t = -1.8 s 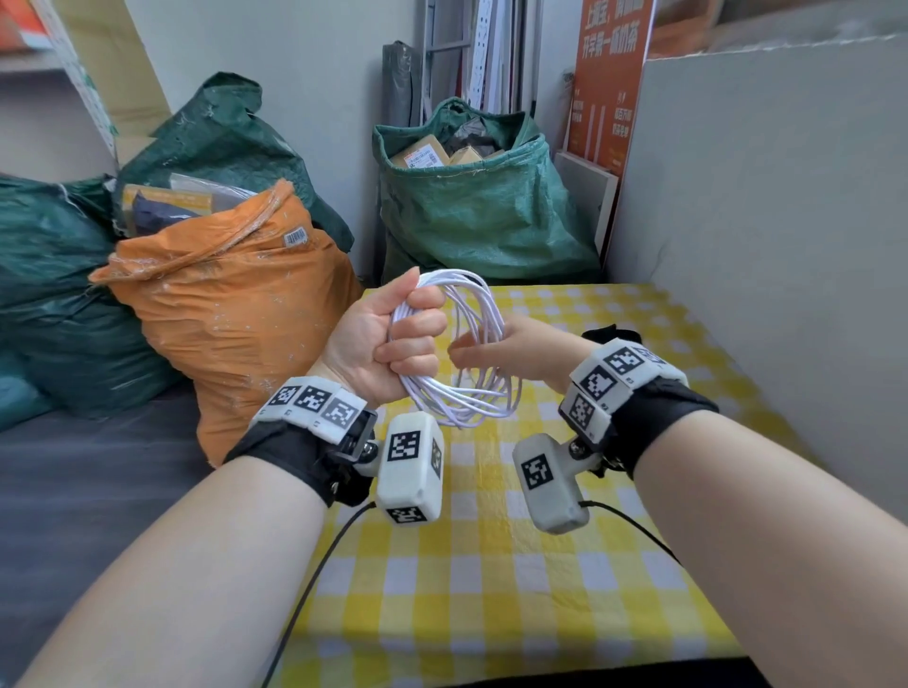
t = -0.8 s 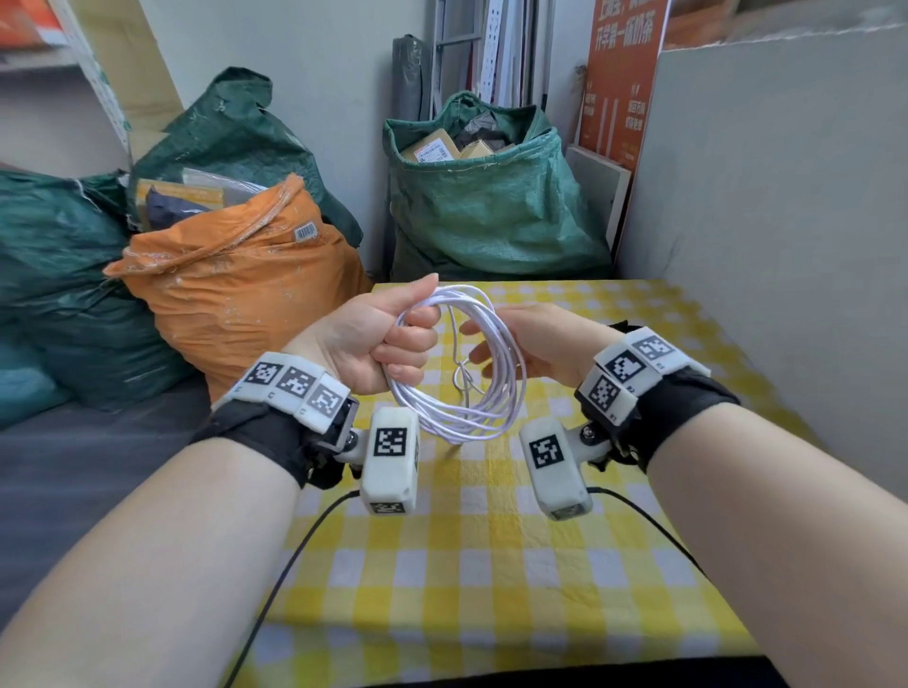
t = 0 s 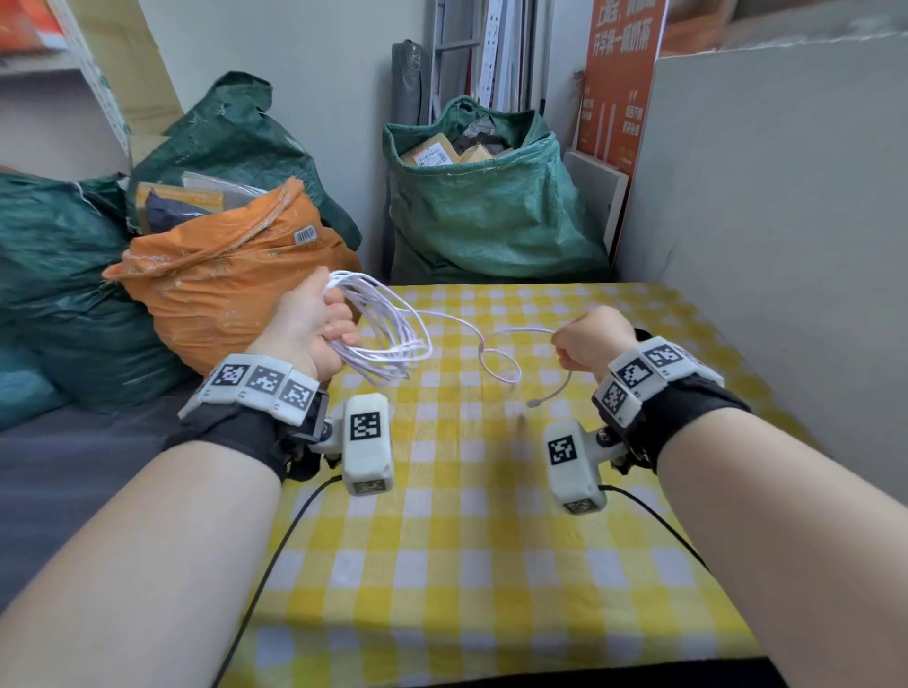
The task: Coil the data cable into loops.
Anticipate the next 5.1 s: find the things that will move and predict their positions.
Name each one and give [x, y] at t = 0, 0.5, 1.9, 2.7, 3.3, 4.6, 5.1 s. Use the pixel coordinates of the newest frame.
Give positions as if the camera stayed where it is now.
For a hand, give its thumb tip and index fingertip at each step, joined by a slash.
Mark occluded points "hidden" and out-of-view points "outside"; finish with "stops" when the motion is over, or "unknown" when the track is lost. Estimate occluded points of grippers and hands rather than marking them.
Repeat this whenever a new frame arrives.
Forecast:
white data cable: [386, 328] [438, 343] [379, 317] [457, 381] [458, 342] [409, 330] [422, 333]
left hand: [327, 263]/[327, 295] [428, 255]/[409, 299] [354, 259]/[345, 266] [449, 280]/[441, 338] [424, 261]/[425, 297] [361, 275]/[364, 296] [370, 265]/[386, 296]
right hand: [563, 339]/[559, 351] [516, 296]/[508, 315] [501, 350]/[492, 358] [424, 321]/[447, 286] [468, 333]/[474, 343] [524, 319]/[554, 325] [497, 407]/[477, 397]

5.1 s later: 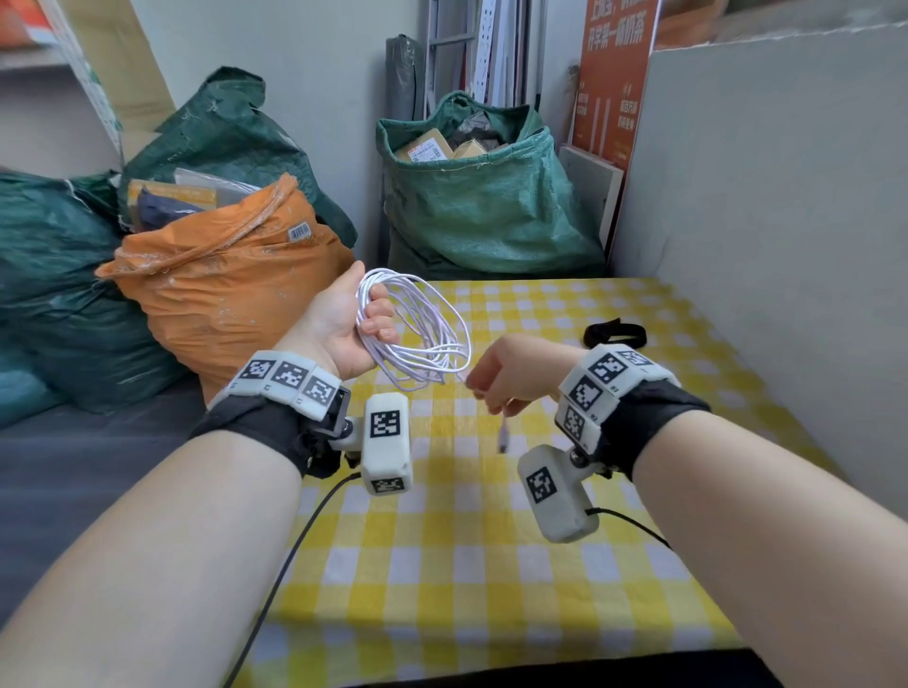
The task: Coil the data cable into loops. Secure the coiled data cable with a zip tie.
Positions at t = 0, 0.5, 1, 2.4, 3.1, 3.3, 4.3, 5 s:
white data cable: [414, 329] [420, 333] [396, 333] [428, 342] [526, 397] [539, 382] [521, 384] [492, 399]
black velcro cable tie: [614, 335] [614, 335] [614, 335] [614, 335] [614, 335] [614, 335] [579, 347] [549, 356]
left hand: [361, 260]/[377, 292] [393, 268]/[404, 298] [355, 276]/[363, 299] [408, 289]/[422, 311] [513, 307]/[539, 339] [524, 310]/[552, 344] [514, 322]/[531, 352] [481, 341]/[490, 357]
right hand: [490, 402]/[470, 392] [442, 402]/[430, 395] [441, 410]/[406, 403] [410, 353]/[434, 370] [492, 325]/[504, 348] [526, 304]/[531, 335] [575, 382]/[606, 384] [553, 373]/[551, 363]

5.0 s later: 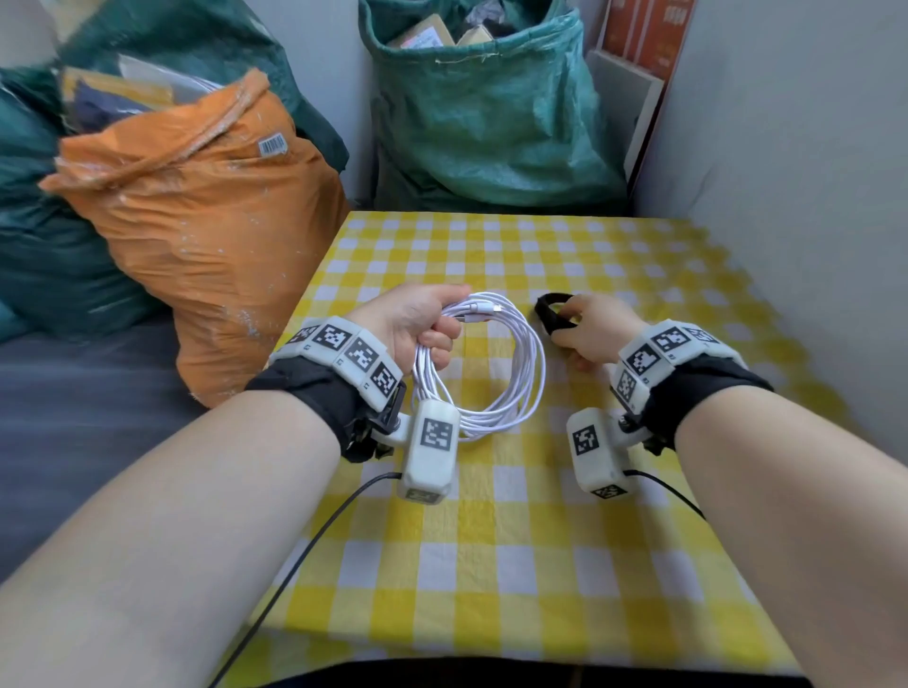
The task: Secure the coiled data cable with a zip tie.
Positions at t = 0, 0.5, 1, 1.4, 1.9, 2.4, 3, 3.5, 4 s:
white data cable: [481, 365] [488, 385] [464, 408] [453, 409] [462, 395] [436, 369] [430, 375] [445, 389] [444, 379]
black velcro cable tie: [555, 312] [519, 282] [504, 303] [511, 320] [517, 321] [447, 294] [486, 316] [502, 300] [506, 324]
left hand: [471, 292]/[481, 313] [495, 295]/[504, 317] [489, 295]/[500, 317] [472, 294]/[462, 323] [469, 296]/[459, 305] [405, 293]/[404, 295] [427, 274]/[416, 289] [454, 281]/[458, 315] [443, 267]/[445, 297]
right hand: [558, 332]/[555, 319] [529, 258]/[523, 288] [511, 287]/[508, 321] [484, 286]/[484, 284] [493, 286]/[498, 295] [473, 318]/[483, 339] [503, 277]/[509, 265] [499, 274]/[510, 288] [477, 266]/[484, 273]

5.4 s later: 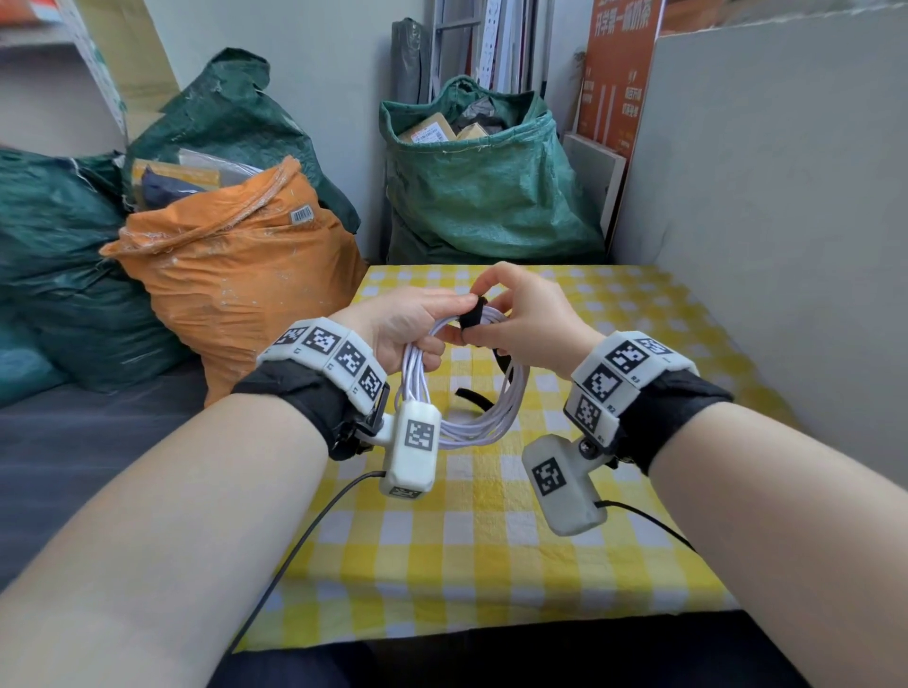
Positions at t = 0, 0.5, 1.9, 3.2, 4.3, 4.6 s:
white data cable: [467, 380] [464, 387] [463, 394] [451, 381] [464, 408] [455, 411]
black velcro cable tie: [478, 323] [476, 330] [488, 324] [452, 352] [483, 340] [479, 346]
left hand: [472, 299]/[487, 313] [471, 313]/[479, 328] [469, 312]/[470, 318] [450, 304]/[460, 315] [484, 326]/[494, 340] [471, 335]/[481, 353]
right hand: [454, 335]/[472, 298] [484, 298]/[482, 314] [509, 338]/[510, 338] [453, 351]/[467, 349] [485, 358]/[482, 371] [490, 349]/[494, 369]

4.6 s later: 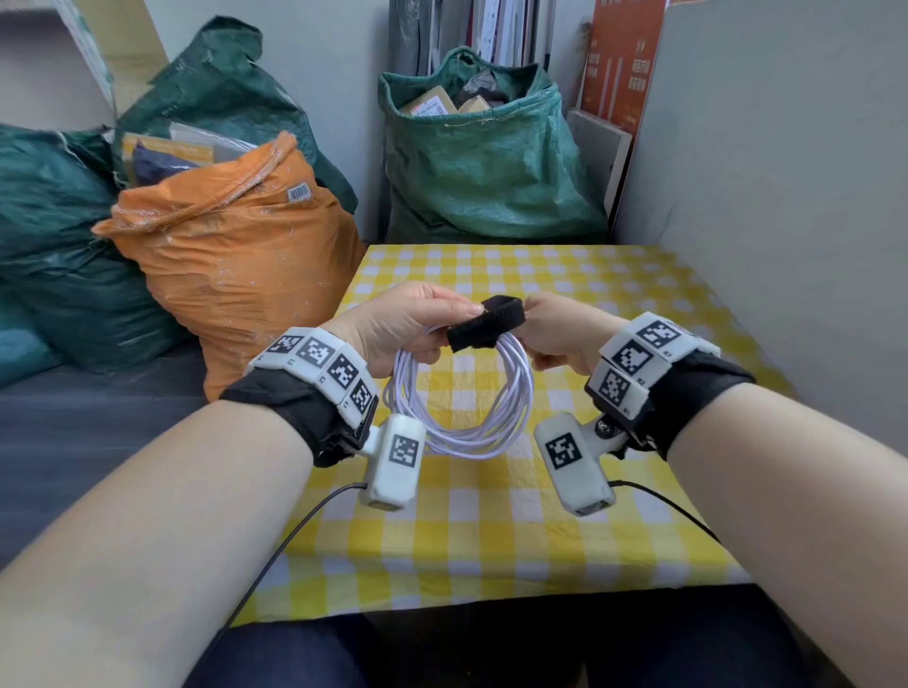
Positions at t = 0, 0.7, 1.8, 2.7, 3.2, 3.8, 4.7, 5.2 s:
white data cable: [461, 389] [448, 386] [456, 372] [474, 357] [480, 349] [509, 362] [470, 366] [480, 374]
black velcro cable tie: [485, 323] [458, 325] [461, 322] [474, 313] [488, 297] [479, 301] [473, 285] [476, 318]
left hand: [478, 312]/[487, 330] [451, 313]/[449, 328] [445, 295]/[449, 309] [454, 279]/[445, 282] [488, 325]/[479, 336] [473, 288]/[474, 293] [448, 313]/[466, 327] [467, 293]/[478, 296]
right hand: [496, 327]/[500, 347] [448, 344]/[459, 305] [504, 267]/[506, 271] [475, 279]/[465, 306] [487, 269]/[478, 290] [490, 288]/[478, 296] [456, 301]/[451, 291] [460, 298]/[460, 321]

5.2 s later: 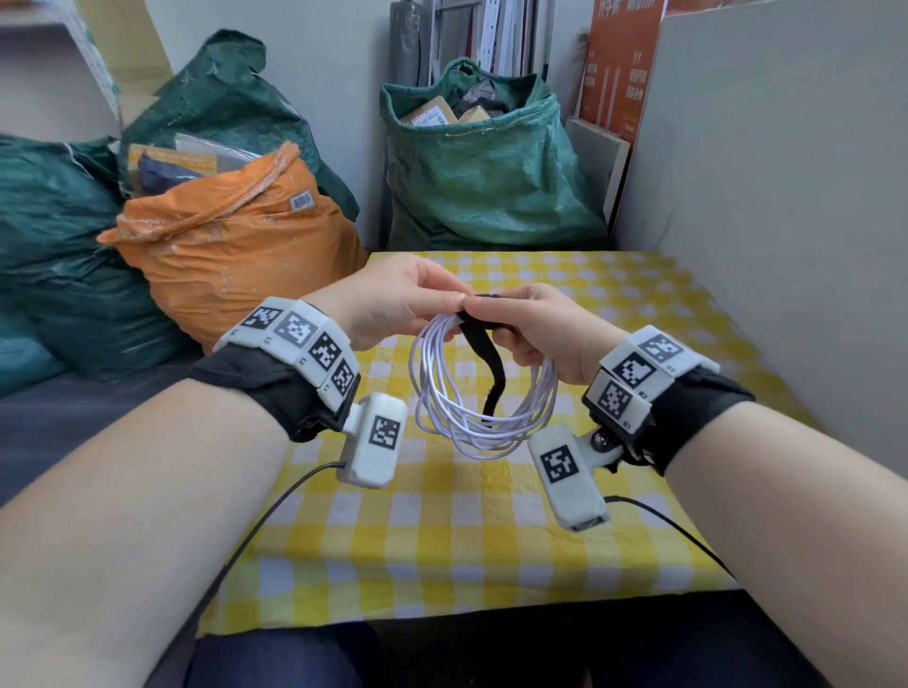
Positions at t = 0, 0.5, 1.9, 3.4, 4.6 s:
white data cable: [482, 379] [474, 370] [476, 386] [479, 385] [500, 328]
black velcro cable tie: [478, 323] [467, 315] [483, 320] [483, 309] [512, 278]
left hand: [469, 299]/[480, 302] [461, 290]/[470, 306] [486, 346]/[507, 314] [468, 313]/[484, 318] [474, 330]/[476, 319]
right hand: [462, 304]/[462, 326] [475, 294]/[490, 289] [496, 324]/[497, 343] [470, 298]/[487, 308] [511, 297]/[529, 287]

